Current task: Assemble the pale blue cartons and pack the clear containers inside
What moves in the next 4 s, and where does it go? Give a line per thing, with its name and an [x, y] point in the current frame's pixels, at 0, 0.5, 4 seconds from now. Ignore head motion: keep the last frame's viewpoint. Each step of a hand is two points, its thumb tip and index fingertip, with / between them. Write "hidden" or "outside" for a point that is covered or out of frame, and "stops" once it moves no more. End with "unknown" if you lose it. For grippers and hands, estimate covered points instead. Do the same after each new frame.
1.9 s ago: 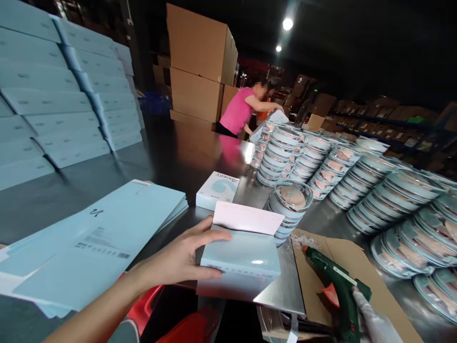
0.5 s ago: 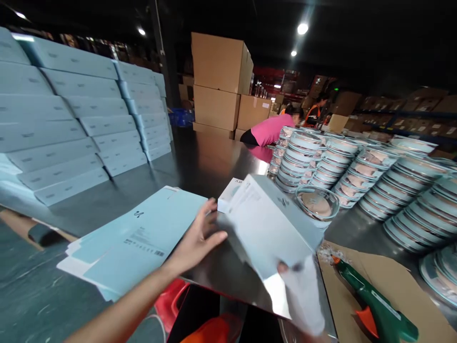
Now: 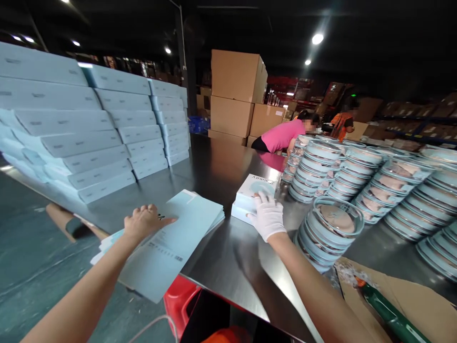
pale blue carton: [168, 240] [231, 295] outside
left hand: [175, 210]/[160, 215] [201, 275]/[210, 264] outside/[262, 318]
right hand: [249, 212]/[254, 196] [271, 297]/[268, 288] outside/[354, 303]

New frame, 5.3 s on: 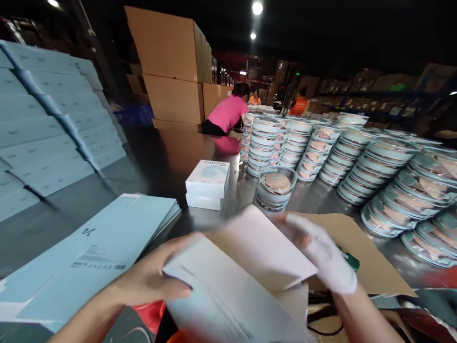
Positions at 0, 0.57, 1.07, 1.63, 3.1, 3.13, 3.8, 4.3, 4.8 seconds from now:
green hot glue gun: [348, 259] [348, 259] [348, 259] [348, 259] [254, 249] [254, 247] [323, 250] [311, 250] [293, 243]
pale blue carton: [239, 281] [269, 223] [240, 248] [226, 245] [230, 243] [231, 243] [228, 244] [226, 245] [224, 252]
clear container with blue rim: [276, 182] [282, 188] [290, 196] [229, 231] hidden hidden hidden hidden hidden
left hand: [189, 279]/[200, 246] [250, 209]/[257, 210] [216, 257]/[222, 222] [193, 257]/[209, 235] [230, 249]/[232, 223] [230, 250]/[233, 223] [213, 248]/[217, 223] [208, 264]/[218, 235] [209, 261]/[221, 247]
right hand: [289, 224]/[265, 216] [301, 171]/[297, 171] [323, 134]/[301, 165] [253, 254]/[247, 228] [240, 282]/[242, 277] [241, 278]/[244, 275] [312, 258]/[300, 261] [307, 239]/[314, 223] [249, 271]/[241, 246]

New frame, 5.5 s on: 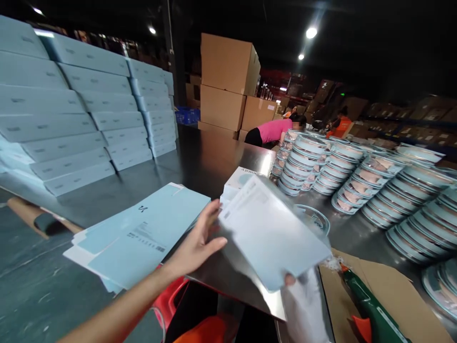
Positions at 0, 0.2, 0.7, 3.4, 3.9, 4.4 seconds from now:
pale blue carton: [275, 232] [259, 170] [249, 176] stops
pale blue carton: [144, 233] [149, 235] [153, 220] [255, 308] [253, 313] [253, 324]
left hand: [225, 230]/[218, 202] [169, 199]/[160, 190] [141, 189]/[119, 186] [244, 335]/[257, 291] [237, 320]/[247, 284] [227, 334]/[243, 299]
right hand: [280, 263]/[277, 245] [262, 196]/[273, 174] [251, 204]/[256, 189] unknown

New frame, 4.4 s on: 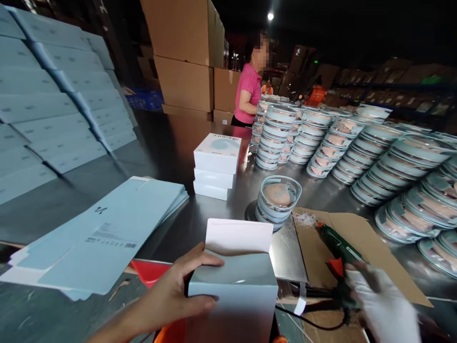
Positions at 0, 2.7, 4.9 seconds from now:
green hot glue gun: hidden [354, 262] [269, 243]
pale blue carton: [234, 284] [251, 244] [239, 237]
clear container with blue rim: [279, 193] [303, 188] hidden
left hand: [208, 299]/[221, 267] [224, 259]/[229, 215] [243, 240]/[245, 219]

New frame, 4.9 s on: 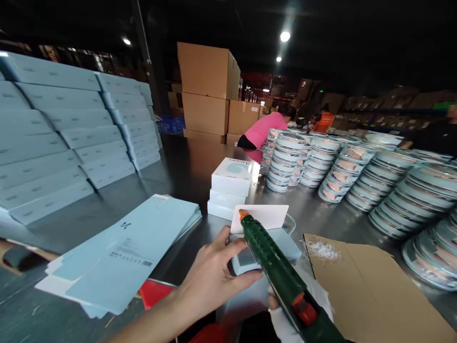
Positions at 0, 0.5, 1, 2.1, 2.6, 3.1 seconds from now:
green hot glue gun: [283, 274] [324, 277] [356, 289] [341, 279] stops
pale blue carton: [253, 265] [253, 264] [247, 260] [242, 250] [237, 150] [235, 161]
pale blue carton: [129, 250] [129, 250] [129, 250] [129, 250] [131, 247] [164, 238]
left hand: [255, 268]/[258, 246] [246, 266]/[248, 242] [227, 277]/[239, 250] [205, 230]/[212, 219] [146, 208]/[135, 209] [132, 214]/[121, 218]
right hand: [271, 294]/[272, 305] [310, 288]/[301, 288] [362, 289]/[369, 299] [273, 306]/[283, 250] [244, 174]/[246, 152] [241, 236]/[246, 227]

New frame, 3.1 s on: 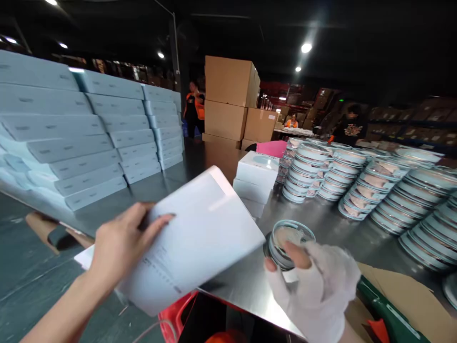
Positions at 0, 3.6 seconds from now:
pale blue carton: [189, 240] [261, 339]
left hand: [166, 214]/[155, 216] outside/[248, 307]

